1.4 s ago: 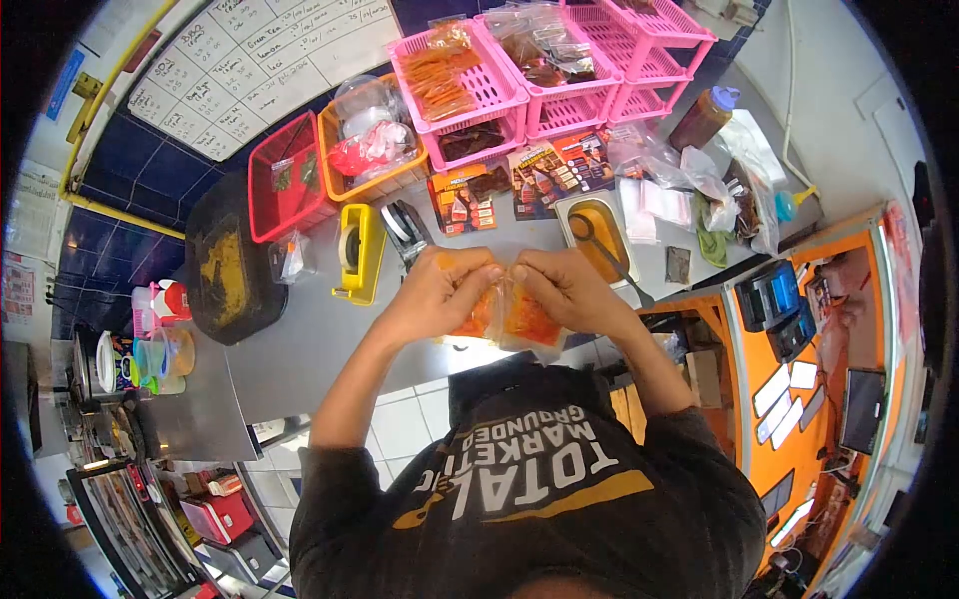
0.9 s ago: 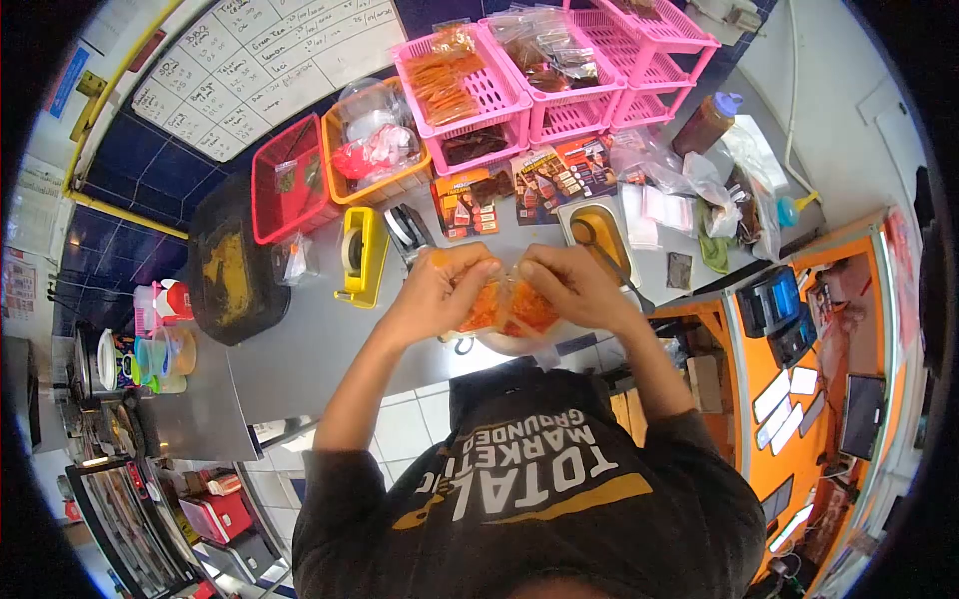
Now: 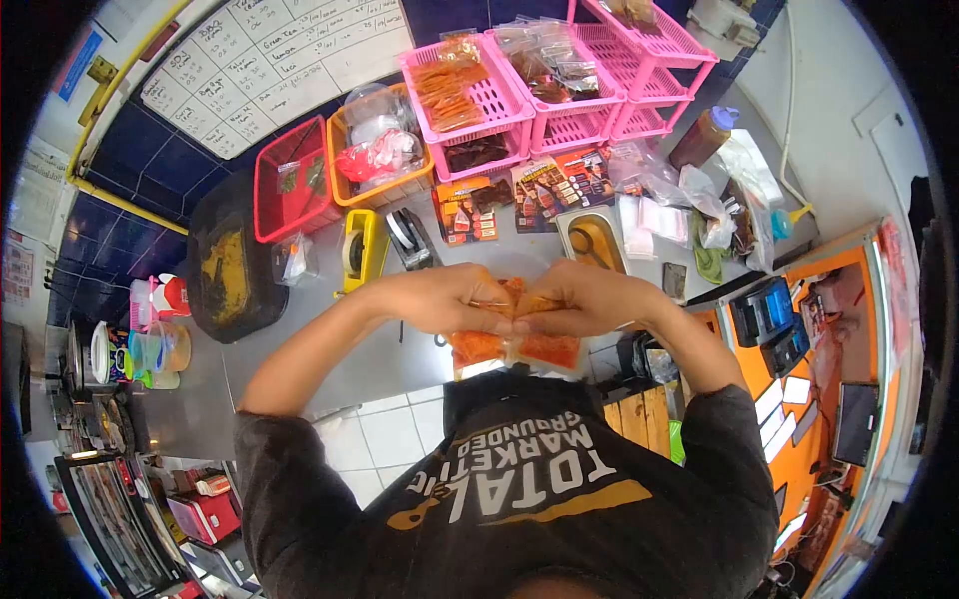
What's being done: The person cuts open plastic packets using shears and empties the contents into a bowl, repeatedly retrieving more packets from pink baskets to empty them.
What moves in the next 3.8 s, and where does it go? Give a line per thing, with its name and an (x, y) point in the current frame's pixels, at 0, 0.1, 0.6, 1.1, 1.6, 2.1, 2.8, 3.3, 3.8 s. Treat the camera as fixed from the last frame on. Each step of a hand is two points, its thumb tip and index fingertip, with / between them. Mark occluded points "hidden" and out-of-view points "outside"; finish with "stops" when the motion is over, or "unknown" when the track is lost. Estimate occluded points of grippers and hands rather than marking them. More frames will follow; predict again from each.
clear packet of orange seasoning: (478, 344) (477, 345) (476, 342) (467, 352) (467, 348) (388, 252) (422, 92) (399, 29) (425, 52)
clear packet of orange seasoning: (548, 346) (547, 348) (538, 352) (543, 359) (545, 356) (582, 275) (442, 94) (407, 29) (428, 51)
left hand: (500, 334)/(485, 335) (503, 336)/(490, 339) (498, 313)/(497, 325) (499, 354)/(481, 348) (505, 337)/(492, 344) (406, 220)/(411, 235) (412, 92)/(417, 86) (401, 26)/(399, 26) (415, 50)/(417, 44)
right hand: (526, 333)/(529, 329) (526, 335)/(528, 331) (522, 323)/(517, 327) (512, 346)/(517, 334) (525, 343)/(530, 348) (572, 249)/(559, 252) (453, 71)/(444, 71) (444, 73)/(433, 63) (445, 67)/(442, 67)

